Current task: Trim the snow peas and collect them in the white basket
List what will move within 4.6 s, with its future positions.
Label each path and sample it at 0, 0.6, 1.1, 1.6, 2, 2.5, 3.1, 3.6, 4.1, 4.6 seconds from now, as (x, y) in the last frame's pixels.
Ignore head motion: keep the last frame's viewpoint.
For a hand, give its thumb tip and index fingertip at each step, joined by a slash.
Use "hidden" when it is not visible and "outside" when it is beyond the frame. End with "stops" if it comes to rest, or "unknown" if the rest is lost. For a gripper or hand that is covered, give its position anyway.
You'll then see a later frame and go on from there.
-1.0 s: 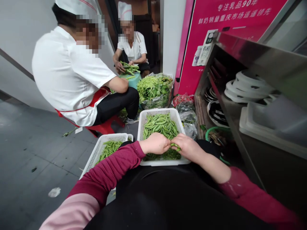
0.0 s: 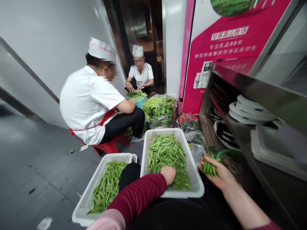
bunch of green snow peas: (210, 168) (187, 174) (184, 181) (204, 169) (197, 169) (188, 169) (210, 168) (193, 173) (187, 171) (187, 172)
left hand: (171, 174)/(172, 172) (174, 173)/(171, 177) (175, 180)/(176, 186) (167, 187)/(169, 182) (179, 177)/(178, 186) (176, 166)/(176, 170) (167, 171)/(165, 173) (168, 174)/(169, 173) (173, 172)/(171, 172) (172, 172)/(172, 178)
right hand: (203, 157)/(205, 155) (184, 176)/(181, 172) (185, 182)/(179, 180) (194, 166)/(195, 164) (190, 168)/(189, 165) (180, 170)/(182, 169) (206, 155)/(206, 155) (185, 168)/(186, 168) (182, 172)/(182, 171) (183, 175)/(182, 174)

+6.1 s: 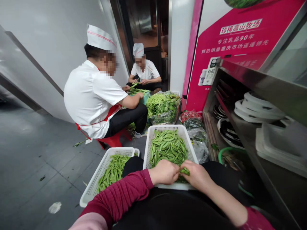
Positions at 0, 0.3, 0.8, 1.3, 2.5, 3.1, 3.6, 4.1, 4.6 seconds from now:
bunch of green snow peas: (185, 171) (194, 169) (205, 165) (187, 170) (198, 185) (193, 176) (211, 160) (188, 164) (186, 166)
left hand: (179, 174)/(175, 175) (177, 168)/(176, 173) (170, 162)/(170, 163) (180, 157)/(174, 159) (181, 172)/(182, 160) (186, 173)/(180, 179) (166, 167)/(169, 165) (175, 159)/(178, 158) (178, 158)/(177, 160)
right hand: (184, 172)/(181, 173) (192, 157)/(193, 159) (202, 155)/(199, 152) (179, 166)/(180, 164) (188, 178)/(190, 179) (181, 176)/(181, 175) (209, 148)/(210, 148) (182, 164)/(181, 160) (181, 165)/(180, 164)

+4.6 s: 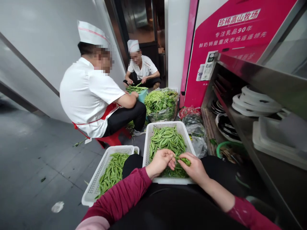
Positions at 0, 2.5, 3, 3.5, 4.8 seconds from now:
bunch of green snow peas: (185, 162) (110, 171) hidden hidden hidden
right hand: (180, 161)/(179, 161) (99, 170)/(105, 170) (91, 173)/(99, 165) (169, 157)/(173, 162) unknown

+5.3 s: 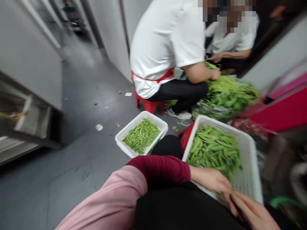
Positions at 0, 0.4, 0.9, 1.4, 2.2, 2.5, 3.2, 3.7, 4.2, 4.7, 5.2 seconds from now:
small bunch of green snow peas: hidden (288, 190) (241, 181) (234, 176) (255, 180) (251, 180) outside (240, 176) (242, 182) (245, 188) (250, 197)
left hand: (230, 196)/(229, 200) (207, 165)/(217, 167) (206, 156)/(204, 155) (228, 170)/(224, 169) (202, 161)/(204, 159) (231, 173)/(224, 174) (208, 166)/(215, 165) (233, 164)/(225, 161) (234, 179)/(226, 178) (218, 164)/(212, 166) (230, 175)/(225, 176)
right hand: (226, 196)/(224, 198) (293, 189)/(284, 184) (235, 177)/(228, 174) (231, 174)/(226, 170) (246, 172)/(239, 169) (243, 173)/(236, 170) outside/(306, 191) (233, 174)/(232, 172) (244, 173)/(241, 180) (245, 180)/(245, 189) (245, 185)/(241, 191)

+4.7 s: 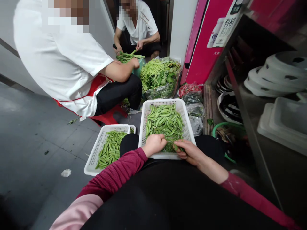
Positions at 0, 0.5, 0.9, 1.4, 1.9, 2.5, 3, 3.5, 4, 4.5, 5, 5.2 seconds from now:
small bunch of green snow peas: (177, 148) (182, 151) (182, 134) (192, 139) (178, 141) (185, 139) (176, 147) (209, 131) (179, 141) (176, 143) (191, 139) (193, 136)
left hand: (164, 141)/(162, 144) (170, 144)/(169, 147) (173, 132)/(175, 139) (166, 138)/(167, 139) (170, 141)/(171, 140) (165, 144)/(165, 146) (171, 148)/(167, 149) (160, 143)/(163, 141) (167, 142)/(168, 142) (172, 142)/(172, 143) (161, 146)/(163, 143) (170, 147)/(175, 143)
right hand: (174, 143)/(178, 148) (177, 146)/(178, 151) (178, 130)/(177, 134) (184, 135)/(186, 136) (173, 141)/(171, 140) (177, 139)/(177, 137) (179, 146)/(173, 145) (205, 123)/(207, 126) (173, 141)/(173, 138) (173, 143)/(174, 143) (180, 139)/(180, 139) (184, 137)/(182, 136)

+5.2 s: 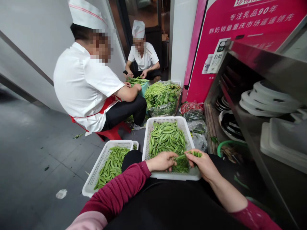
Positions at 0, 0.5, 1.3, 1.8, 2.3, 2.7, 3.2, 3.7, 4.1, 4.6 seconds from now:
small bunch of green snow peas: (196, 155) (195, 159) (202, 153) (181, 161) (193, 154) (188, 159) (189, 159) (191, 169) (187, 169) (182, 148)
left hand: (174, 166)/(179, 161) (171, 166)/(169, 169) (169, 157)/(169, 158) (174, 164)/(175, 161) (178, 165)/(181, 159) (179, 167)/(179, 168) (179, 169)/(178, 170) (167, 154)/(168, 156) (176, 172)/(174, 174) (170, 170)/(175, 164)
right hand: (188, 154)/(186, 154) (186, 158)/(183, 148) (203, 146)/(202, 144) (176, 162)/(176, 162) (186, 151)/(188, 155) (182, 154)/(183, 157) (183, 156)/(185, 159) (183, 162)/(184, 164) (180, 174)/(182, 175) (182, 149)/(180, 148)

